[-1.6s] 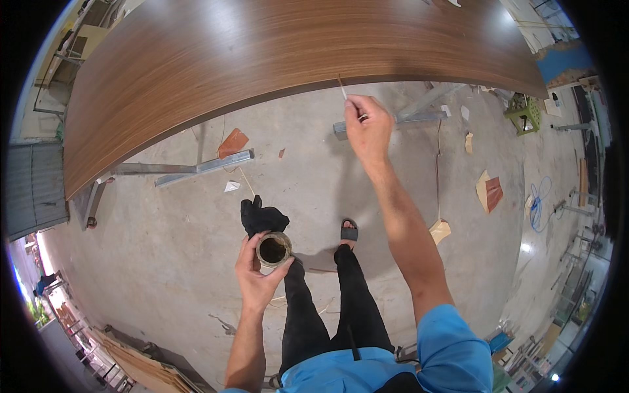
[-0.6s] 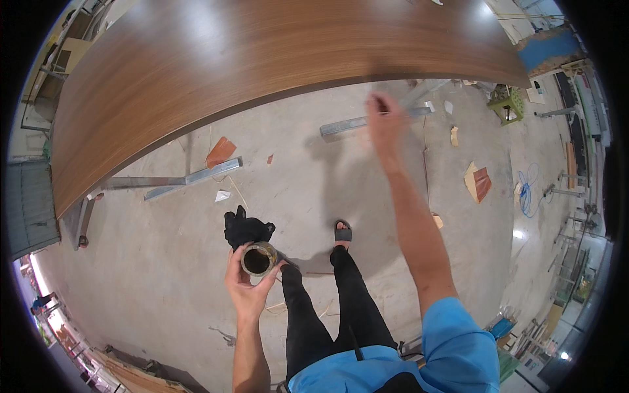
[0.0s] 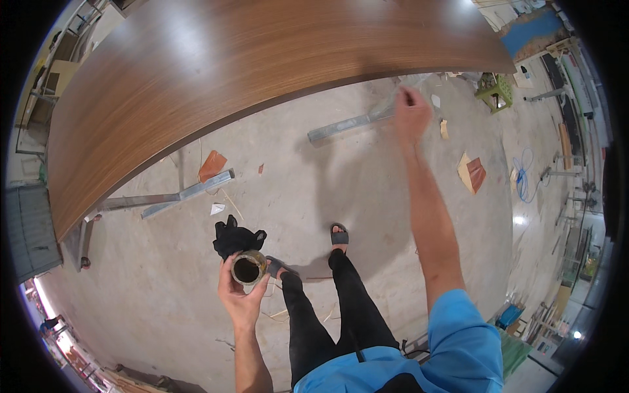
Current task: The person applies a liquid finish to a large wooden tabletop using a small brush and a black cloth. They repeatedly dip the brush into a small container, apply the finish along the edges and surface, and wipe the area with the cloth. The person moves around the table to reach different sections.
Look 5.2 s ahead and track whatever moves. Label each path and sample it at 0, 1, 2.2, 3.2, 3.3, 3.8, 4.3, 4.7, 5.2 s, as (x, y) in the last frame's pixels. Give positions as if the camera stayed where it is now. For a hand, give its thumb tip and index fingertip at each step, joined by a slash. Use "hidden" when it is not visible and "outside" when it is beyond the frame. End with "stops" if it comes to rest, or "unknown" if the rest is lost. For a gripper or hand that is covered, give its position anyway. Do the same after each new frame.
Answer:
small glass jar of dark finish: (249, 268) (230, 281) (206, 299) (197, 294) (197, 295) (215, 283) (257, 261) (269, 260) (250, 274)
small thin brush: (404, 90) (304, 111) (205, 146) (268, 126) (311, 108) (415, 87) (422, 92) (397, 99) (347, 115)
black cloth: (237, 239) (215, 252) (191, 274) (184, 271) (183, 271) (207, 255) (256, 225) (267, 224) (240, 242)
left hand: (268, 277)/(239, 253) (251, 288)/(221, 267) (225, 304)/(196, 287) (214, 300)/(187, 283) (213, 299)/(185, 283) (234, 290)/(204, 268) (277, 271)/(243, 242) (289, 271)/(257, 241) (271, 282)/(240, 259)
right hand: (399, 89)/(400, 88) (296, 115)/(296, 109) (217, 149)/(217, 145) (268, 127)/(269, 121) (305, 111)/(307, 107) (411, 88)/(412, 86) (417, 91)/(415, 88) (392, 94)/(392, 90) (335, 110)/(336, 106)

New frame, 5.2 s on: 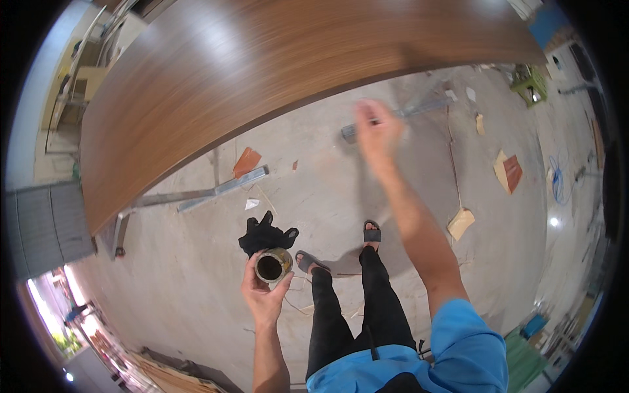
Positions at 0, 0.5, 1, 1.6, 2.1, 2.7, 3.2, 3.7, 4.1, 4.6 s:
small glass jar of dark finish: (272, 266) (242, 280) (226, 283) (307, 268) (300, 263) (200, 313) (176, 295) (213, 265) (208, 256) (186, 259)
small thin brush: (370, 113) (265, 149) (218, 229) (355, 192) (478, 59) (119, 245) (152, 256) (228, 237) (203, 266) (192, 265)
black cloth: (265, 236) (230, 256) (212, 259) (326, 203) (478, 63) (121, 259) (161, 267) (199, 236) (191, 232) (170, 239)
left hand: (292, 275)/(264, 251) (257, 286)/(233, 268) (240, 292)/(217, 273) (311, 284)/(312, 254) (306, 279)/(304, 246) (209, 323)/(198, 302) (187, 304)/(172, 280) (223, 280)/(207, 253) (216, 266)/(199, 244) (195, 268)/(177, 249)
right hand: (357, 108)/(358, 104) (258, 146)/(259, 142) (218, 230)/(218, 231) (358, 192)/(352, 183) (472, 60)/(473, 60) (119, 250)/(121, 248) (155, 262)/(158, 262) (231, 243)/(228, 236) (215, 278)/(208, 272) (196, 270)/(196, 267)

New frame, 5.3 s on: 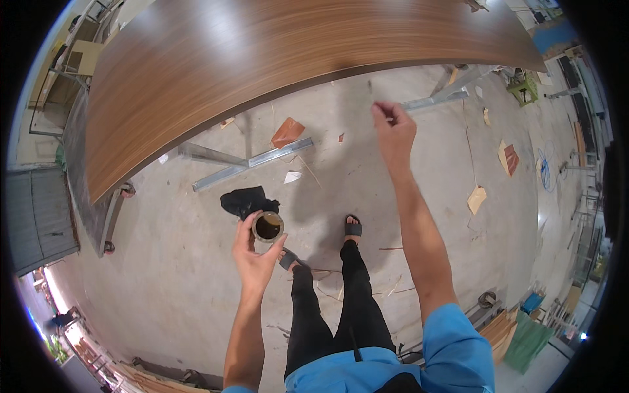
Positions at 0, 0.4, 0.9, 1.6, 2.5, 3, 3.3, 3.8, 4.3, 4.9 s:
small glass jar of dark finish: (267, 227) (270, 235) (272, 237) (259, 248) (237, 260) (236, 260) (234, 263) (216, 270) (206, 274) (198, 277)
small thin brush: (374, 100) (378, 83) (347, 91) (323, 99) (294, 106) (249, 124) (206, 132) (211, 134) (209, 139) (232, 119)
black cloth: (247, 202) (251, 209) (252, 212) (238, 224) (217, 238) (216, 238) (212, 244) (198, 252) (188, 256) (181, 258)
left hand: (284, 236)/(262, 212) (285, 244)/(264, 220) (287, 247)/(265, 222) (274, 256)/(251, 233) (253, 267)/(228, 246) (253, 267)/(229, 246) (249, 269)/(224, 250) (232, 276)/(207, 258) (220, 279)/(198, 263) (212, 280)/(191, 265)
right hand: (372, 111)/(372, 107) (373, 81)/(373, 78) (343, 90)/(342, 86) (313, 100)/(314, 96) (294, 108)/(295, 105) (247, 124)/(247, 121) (212, 136)/(212, 133) (214, 141)/(214, 139) (209, 138)/(211, 138) (230, 123)/(232, 120)

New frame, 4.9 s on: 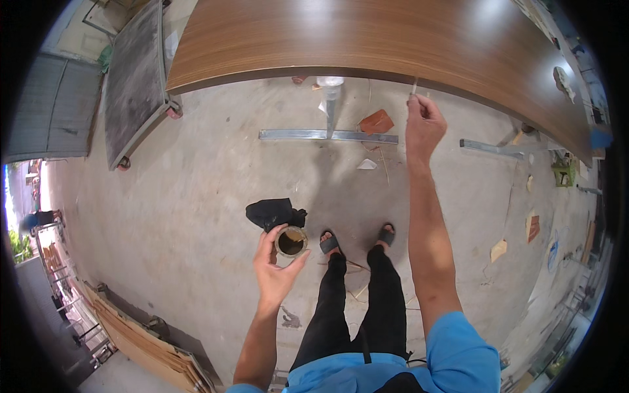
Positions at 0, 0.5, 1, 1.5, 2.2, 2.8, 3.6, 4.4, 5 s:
small glass jar of dark finish: (290, 243) (326, 232) (379, 224) (402, 219) (389, 228) (337, 231) (282, 246) (240, 253) (230, 245)
small thin brush: (413, 93) (473, 122) (500, 126) (503, 125) (484, 123) (421, 100) (387, 98) (334, 84) (288, 83)
black cloth: (273, 213) (318, 199) (378, 189) (403, 183) (385, 194) (329, 199) (264, 218) (225, 227) (216, 220)
left hand: (307, 251)/(286, 225) (340, 245)/(325, 215) (387, 241)/(380, 206) (409, 237)/(404, 201) (400, 243)/(389, 209) (352, 246)/(337, 213) (295, 258)/(274, 229) (255, 262)/(233, 238) (246, 256)/(225, 230)
right hand: (411, 96)/(410, 94) (471, 122)/(469, 122) (500, 125)/(500, 122) (503, 130)/(503, 126) (483, 119)/(482, 117) (433, 110)/(433, 106) (383, 96)/(384, 95) (329, 90)/(328, 91) (287, 90)/(289, 89)

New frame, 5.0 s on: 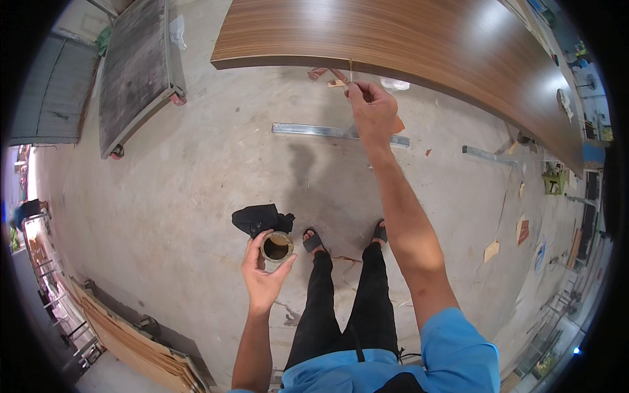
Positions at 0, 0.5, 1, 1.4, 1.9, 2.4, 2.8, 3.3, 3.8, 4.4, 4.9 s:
small glass jar of dark finish: (276, 247) (278, 243) (282, 241) (275, 240) (265, 242) (265, 240) (261, 239) (321, 236) (441, 244) (392, 256) (282, 279)
small thin brush: (352, 80) (369, 86) (364, 97) (349, 95) (385, 110) (418, 115) (426, 120) (394, 181) (470, 210) (542, 147) (174, 133)
black cloth: (259, 219) (260, 213) (266, 207) (262, 208) (253, 212) (252, 211) (253, 209) (326, 196) (453, 206) (535, 148) (171, 105)
left hand: (294, 257)/(271, 230) (294, 254)/(271, 227) (301, 253)/(277, 223) (292, 253)/(271, 222) (280, 253)/(262, 224) (279, 253)/(260, 225) (275, 252)/(257, 222) (326, 253)/(329, 216) (434, 256)/(450, 229) (390, 272)/(395, 241) (291, 292)/(284, 263)
right hand: (351, 87)/(350, 86) (371, 93)/(370, 92) (363, 98)/(362, 96) (353, 105)/(349, 103) (385, 113)/(378, 113) (416, 120)/(412, 118) (425, 118)/(422, 119) (394, 185)/(388, 184) (467, 210)/(465, 209) (538, 147)/(538, 146) (173, 134)/(173, 134)

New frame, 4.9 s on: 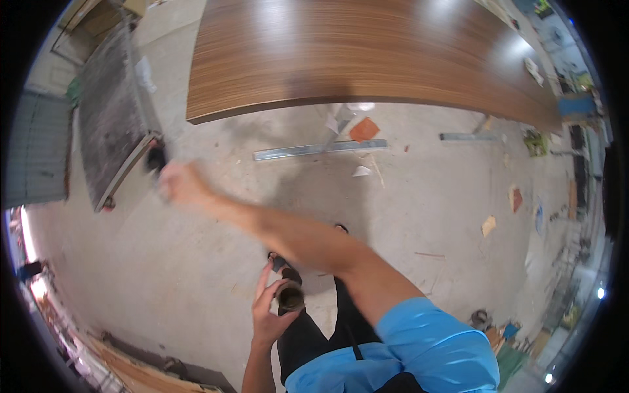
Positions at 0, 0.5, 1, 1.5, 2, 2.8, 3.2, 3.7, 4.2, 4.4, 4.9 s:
small glass jar of dark finish: (289, 297) (213, 306) (270, 264) (308, 237) (233, 259) (181, 271) (225, 268) (220, 205) (193, 200) (189, 197) (199, 199)
small thin brush: (164, 184) (262, 207) (516, 162) (509, 116) (340, 104) (166, 222) (235, 216) (230, 222) (203, 206) stops
black cloth: (156, 158) (231, 223) (498, 159) (498, 123) (371, 93) (165, 236) (232, 238) (212, 174) (183, 172) (180, 169) (190, 170)
left hand: (300, 306)/(288, 282) (230, 316)/(206, 293) (281, 279)/(272, 245) (316, 251)/(310, 217) (242, 273)/(233, 240) (190, 280)/(178, 252) (231, 286)/(230, 251) (226, 219)/(217, 186) (201, 214)/(189, 183) (197, 209)/(185, 179) (205, 209)/(195, 180)
right hand: (164, 184)/(163, 184) (247, 213)/(247, 208) (513, 158)/(510, 159) (504, 116)/(503, 117) (337, 114)/(338, 106) (168, 234)/(170, 233) (234, 224)/(234, 222) (239, 232)/(236, 225) (209, 214)/(207, 208) (210, 215)/(211, 210) (217, 220)/(210, 214)

